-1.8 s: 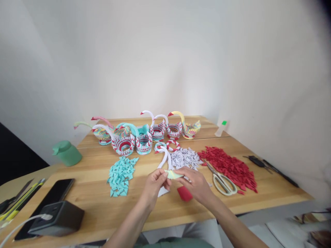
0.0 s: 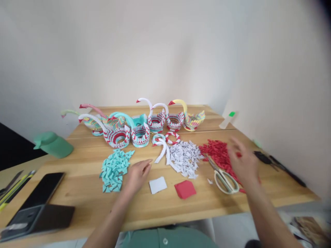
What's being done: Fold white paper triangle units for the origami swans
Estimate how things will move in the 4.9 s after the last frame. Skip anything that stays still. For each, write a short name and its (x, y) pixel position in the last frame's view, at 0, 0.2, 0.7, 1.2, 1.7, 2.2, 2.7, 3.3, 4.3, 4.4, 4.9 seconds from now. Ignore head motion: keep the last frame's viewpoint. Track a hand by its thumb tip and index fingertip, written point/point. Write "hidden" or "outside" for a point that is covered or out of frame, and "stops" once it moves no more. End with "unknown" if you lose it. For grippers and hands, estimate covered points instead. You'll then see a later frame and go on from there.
white origami swan neck: (164, 148) (164, 148) (164, 148) (164, 148) (164, 151) (167, 130) (164, 127) (164, 126) (161, 123) (161, 124) (164, 126)
white origami swan neck: (168, 149) (168, 149) (168, 149) (168, 149) (162, 141) (165, 128) (162, 125) (161, 124) (158, 121) (158, 122) (155, 126)
left hand: (149, 165)/(152, 160) (152, 172)/(155, 167) (153, 188)/(162, 179) (153, 174)/(158, 164) (144, 162)/(148, 162) unknown
right hand: (219, 152)/(217, 144) (188, 175)/(182, 167) (183, 198)/(177, 183) (174, 163)/(172, 155) (162, 145)/(162, 136) (166, 128)/(164, 120) (164, 124)/(162, 116) (164, 123)/(161, 115) (160, 122)/(157, 116) stops

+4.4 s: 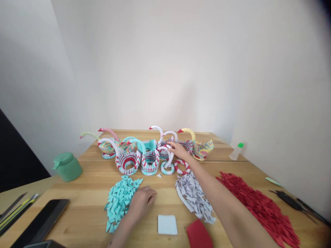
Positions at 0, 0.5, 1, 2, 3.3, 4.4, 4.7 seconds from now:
white origami swan neck: (170, 152) (175, 154) (143, 174) (145, 185) (150, 191) stops
white paper triangle unit: (159, 176) (159, 176) (159, 176) (169, 201) (168, 205) stops
left hand: (154, 194)/(155, 201) (155, 190)/(158, 187) (154, 184)/(152, 188) (151, 189)/(152, 189) (153, 192)/(155, 193) (154, 194)/(155, 194) (153, 194)/(155, 196)
right hand: (169, 149)/(166, 143) (173, 150)/(170, 143) (162, 167)/(158, 164) (171, 203)/(166, 200) (171, 208)/(166, 208) stops

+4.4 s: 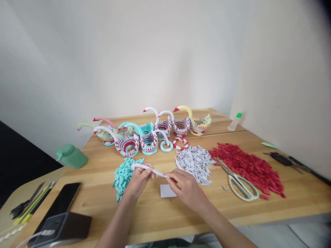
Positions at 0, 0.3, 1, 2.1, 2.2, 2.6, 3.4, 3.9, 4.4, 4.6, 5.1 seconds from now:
white origami swan neck: (147, 167) (147, 167) (147, 167) (155, 169) (156, 170) stops
white paper triangle unit: (166, 177) (166, 177) (166, 176) (171, 180) (173, 181) (176, 182) (176, 177) (177, 179) (175, 178) (174, 178) (178, 179)
left hand: (151, 169)/(153, 169) (151, 169)/(153, 170) (151, 169)/(153, 170) (163, 172)/(163, 175) (165, 173)/(164, 176) (169, 174)/(168, 177) (171, 172)/(169, 175) stops
right hand: (170, 179)/(164, 178) (170, 179)/(164, 178) (170, 179)/(165, 178) (171, 182)/(168, 181) (173, 182)/(170, 182) (177, 184)/(175, 184) (181, 182)/(176, 181) (180, 180)/(178, 182) (180, 181)/(177, 184) (180, 181)/(177, 183) (181, 180)/(174, 179)

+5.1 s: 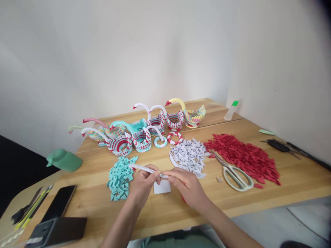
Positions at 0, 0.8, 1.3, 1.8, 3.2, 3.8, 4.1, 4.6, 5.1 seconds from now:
white origami swan neck: (145, 169) (147, 169) (148, 168) (148, 165) (148, 165) (147, 163) (149, 162) (152, 161) (151, 162)
left hand: (159, 171)/(158, 174) (161, 173)/(160, 177) (162, 171)/(161, 175) (163, 168)/(161, 172) (164, 170)/(162, 172) (162, 168)/(161, 171) (164, 167)/(162, 170) (166, 168)/(165, 171) (168, 168)/(166, 171)
right hand: (168, 177)/(161, 176) (167, 180)/(167, 181) (167, 176)/(168, 178) (169, 169)/(169, 173) (172, 176)/(167, 177) (169, 175)/(165, 178) (170, 175)/(166, 177) (172, 175)/(168, 179) (175, 176)/(170, 179)

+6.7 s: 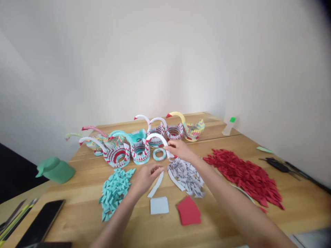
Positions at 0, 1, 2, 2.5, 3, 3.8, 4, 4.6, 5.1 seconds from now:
white origami swan neck: (160, 136) (138, 177) (137, 174) (133, 173) (138, 174) (142, 175) stops
white paper triangle unit: hidden hidden hidden hidden (169, 162) (164, 169) (163, 170) stops
left hand: (163, 169)/(164, 169) (156, 176)/(157, 175) (157, 175)/(157, 181) (154, 173)/(151, 185) (151, 176)/(153, 175) (151, 176)/(152, 178) stops
right hand: (164, 147)/(169, 151) (179, 174)/(174, 175) (182, 168)/(176, 165) (170, 165)/(168, 167) (169, 163)/(166, 163) (164, 173)/(159, 167) stops

